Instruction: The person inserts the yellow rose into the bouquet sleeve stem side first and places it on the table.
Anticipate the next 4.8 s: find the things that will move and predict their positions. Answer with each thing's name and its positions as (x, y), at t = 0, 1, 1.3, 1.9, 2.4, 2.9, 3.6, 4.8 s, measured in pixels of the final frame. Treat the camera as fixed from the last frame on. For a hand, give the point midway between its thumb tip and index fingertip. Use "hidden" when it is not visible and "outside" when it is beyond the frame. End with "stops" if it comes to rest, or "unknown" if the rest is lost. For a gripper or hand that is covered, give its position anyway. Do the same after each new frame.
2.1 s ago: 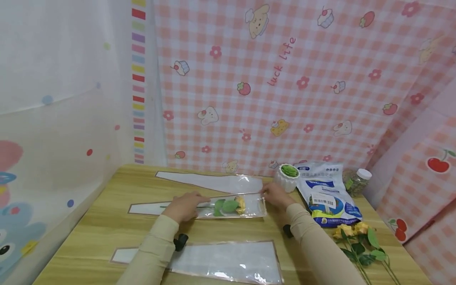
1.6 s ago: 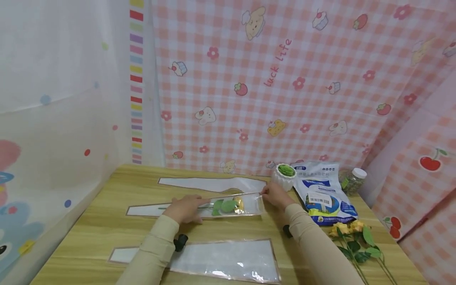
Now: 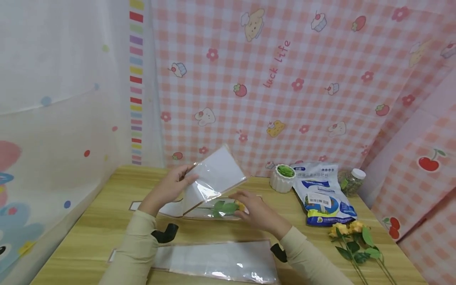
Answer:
clear sleeve with wrapped yellow rose: (210, 211) (158, 180) (213, 184) stops
clear bouquet sleeve with white backing: (204, 184) (204, 187) (204, 194) (209, 209) (182, 214) (176, 222) (181, 217) (180, 221)
left hand: (200, 172) (202, 175) (205, 179) (215, 191) (230, 203) (227, 202) (251, 215) (235, 214)
right hand: (232, 203) (232, 184) unknown

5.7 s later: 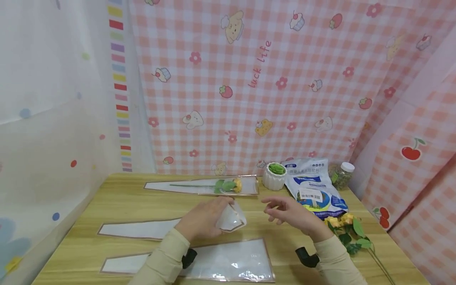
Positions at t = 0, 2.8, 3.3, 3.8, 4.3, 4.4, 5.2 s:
yellow rose with leafy stem: (358, 235) (368, 215) (350, 199) (338, 185) (327, 179) (327, 179) (314, 177)
right hand: (261, 202) (360, 216) (344, 196) (329, 185) (319, 176) (317, 175) (302, 177)

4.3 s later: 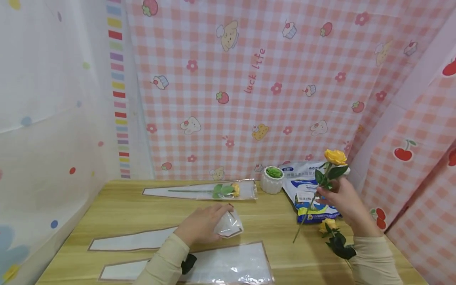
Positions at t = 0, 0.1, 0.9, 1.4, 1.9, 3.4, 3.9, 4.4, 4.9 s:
yellow rose with leafy stem: (323, 180) (322, 180) (309, 178) (298, 180) (287, 185) (273, 193) (271, 194) (267, 197) (264, 199)
right hand: (315, 177) (313, 177) (298, 178) (287, 180) (276, 183) (264, 192) (261, 193) (257, 195) (255, 198)

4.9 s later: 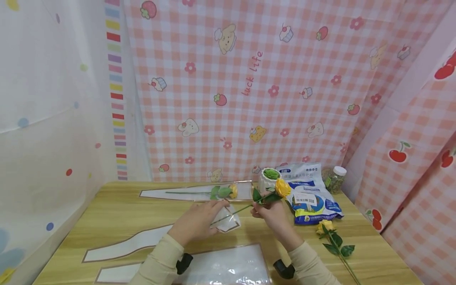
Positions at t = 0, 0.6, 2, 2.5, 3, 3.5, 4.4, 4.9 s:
clear bouquet sleeve with white backing: (160, 236) (160, 236) (159, 233) (157, 231) (153, 232) (150, 232) (146, 230) (146, 230)
yellow rose with leafy stem: (261, 200) (256, 203) (249, 207) (249, 208) (248, 207) (247, 206) (244, 202) (243, 204)
left hand: (223, 213) (223, 213) (223, 209) (222, 206) (220, 203) (216, 200) stops
right hand: (252, 199) (247, 202) (242, 208) (241, 208) (241, 211) (242, 217) (262, 201) (264, 199)

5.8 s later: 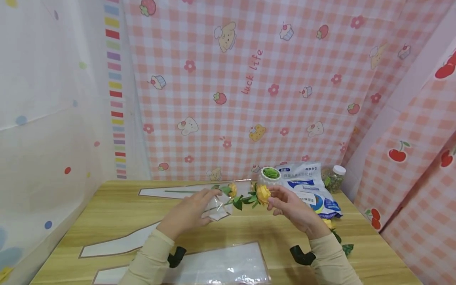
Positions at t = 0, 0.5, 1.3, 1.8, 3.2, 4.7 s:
clear bouquet sleeve with white backing: (151, 232) (153, 233) (155, 235) (157, 236) (158, 236) (207, 213)
yellow rose with leafy stem: (241, 201) (239, 202) (234, 205) (230, 208) (224, 214) (230, 202)
left hand: (217, 203) (219, 204) (221, 205) (223, 205) (225, 208) (208, 205)
right hand: (263, 191) (261, 192) (256, 196) (251, 199) (241, 206) (254, 196)

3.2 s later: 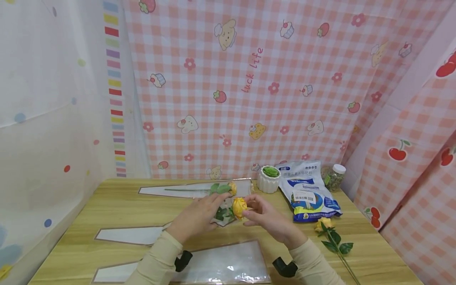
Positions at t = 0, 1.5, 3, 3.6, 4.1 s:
clear bouquet sleeve with white backing: (158, 234) (207, 211) (200, 214) (194, 213) (194, 211)
yellow rose with leafy stem: (224, 213) (230, 201) (220, 210) (212, 210) (215, 209)
left hand: (224, 207) (208, 204) (212, 208) (205, 207) (190, 206)
right hand: (241, 204) (253, 195) (246, 204) (246, 207) (247, 202)

